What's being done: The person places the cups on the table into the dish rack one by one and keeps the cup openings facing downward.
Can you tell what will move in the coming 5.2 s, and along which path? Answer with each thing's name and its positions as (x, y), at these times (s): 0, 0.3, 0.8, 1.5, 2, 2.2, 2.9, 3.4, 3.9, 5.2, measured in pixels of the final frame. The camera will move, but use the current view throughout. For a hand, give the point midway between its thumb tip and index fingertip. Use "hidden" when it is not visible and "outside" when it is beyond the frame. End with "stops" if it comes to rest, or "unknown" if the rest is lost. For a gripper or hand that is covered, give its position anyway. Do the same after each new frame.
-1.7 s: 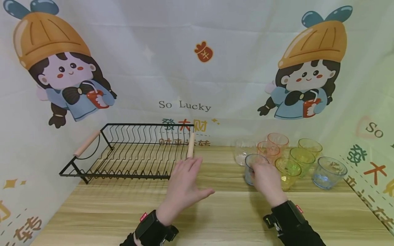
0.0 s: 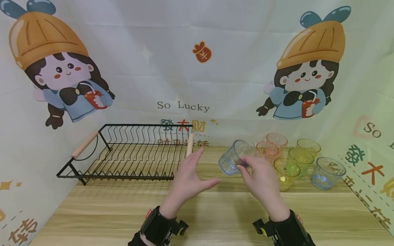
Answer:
blue transparent cup: (235, 158) (230, 157) (226, 157) (221, 155) (219, 157) (219, 157) (215, 157) (206, 156) (192, 154) (157, 144)
left hand: (206, 160) (206, 160) (205, 159) (206, 156) (207, 156) (206, 156) (203, 156) (195, 155) (182, 152) (149, 141)
right hand: (229, 162) (227, 162) (225, 161) (224, 158) (223, 159) (223, 159) (224, 157) (228, 156) (231, 158) (236, 165)

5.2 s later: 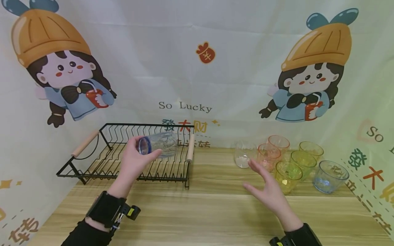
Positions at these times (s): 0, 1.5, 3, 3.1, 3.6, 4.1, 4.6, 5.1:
blue transparent cup: (159, 145) (125, 131) (116, 131) (116, 132) (118, 136) stops
left hand: (150, 142) (119, 125) (112, 128) (111, 129) (115, 136) (115, 139) (118, 136) (117, 131)
right hand: (239, 168) (241, 170) (241, 171) (241, 171) (242, 170) (243, 171) (245, 170) (250, 166)

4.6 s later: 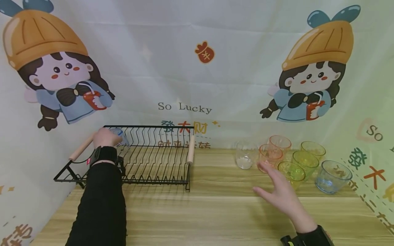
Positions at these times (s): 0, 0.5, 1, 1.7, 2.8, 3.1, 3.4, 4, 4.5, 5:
yellow transparent cup: (291, 175) (291, 175) (291, 175) (291, 175) (291, 175) (288, 177) (288, 177) (281, 174) (274, 170) (266, 168)
left hand: (117, 138) (115, 134) (116, 134) (122, 132) (136, 130) (138, 130) (142, 131) (152, 135) (163, 142) (170, 146)
right hand: (247, 171) (252, 167) (258, 165) (264, 168) (268, 173) (270, 174) (273, 178) (267, 173) (262, 171) (255, 169)

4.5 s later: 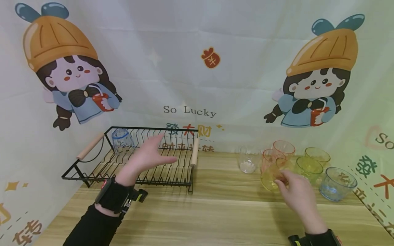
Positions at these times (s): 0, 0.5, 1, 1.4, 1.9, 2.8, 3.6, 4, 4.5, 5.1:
yellow transparent cup: (276, 174) (268, 171) (258, 169) (249, 167) (239, 166) (229, 167) (229, 167) (229, 167) (220, 166) (207, 163)
left hand: (168, 143) (175, 148) (183, 152) (190, 155) (199, 159) (209, 164) (212, 166) (211, 166) (203, 164) (192, 161)
right hand: (265, 175) (258, 173) (250, 172) (243, 173) (235, 172) (228, 173) (230, 173) (230, 171) (237, 169) (243, 168)

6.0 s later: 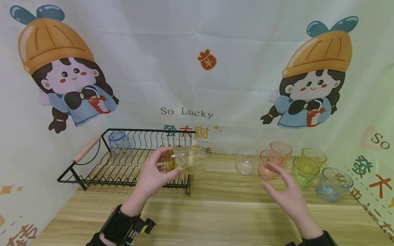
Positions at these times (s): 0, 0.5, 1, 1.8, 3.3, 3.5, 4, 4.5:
yellow transparent cup: (186, 159) (176, 156) (169, 154) (158, 148) (149, 138) (148, 138) (144, 139) (142, 139)
left hand: (174, 156) (166, 151) (159, 148) (150, 140) (145, 129) (144, 129) (139, 129) (140, 132)
right hand: (254, 169) (263, 169) (270, 169) (277, 170) (290, 173) (291, 173) (291, 178) (291, 178)

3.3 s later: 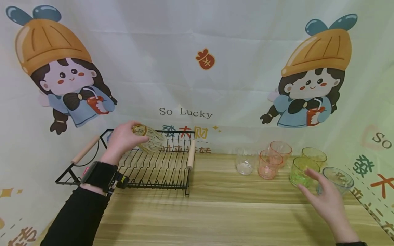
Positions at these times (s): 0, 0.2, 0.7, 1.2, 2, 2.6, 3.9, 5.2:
yellow transparent cup: (148, 139) (147, 139) (143, 140) (141, 139) (141, 142) (141, 143) stops
left hand: (144, 129) (143, 130) (138, 130) (138, 133) (141, 137) (139, 138) (141, 133) (145, 129)
right hand: (290, 173) (290, 173) (291, 178) (291, 178) (290, 180) (290, 180) (304, 173) (311, 175)

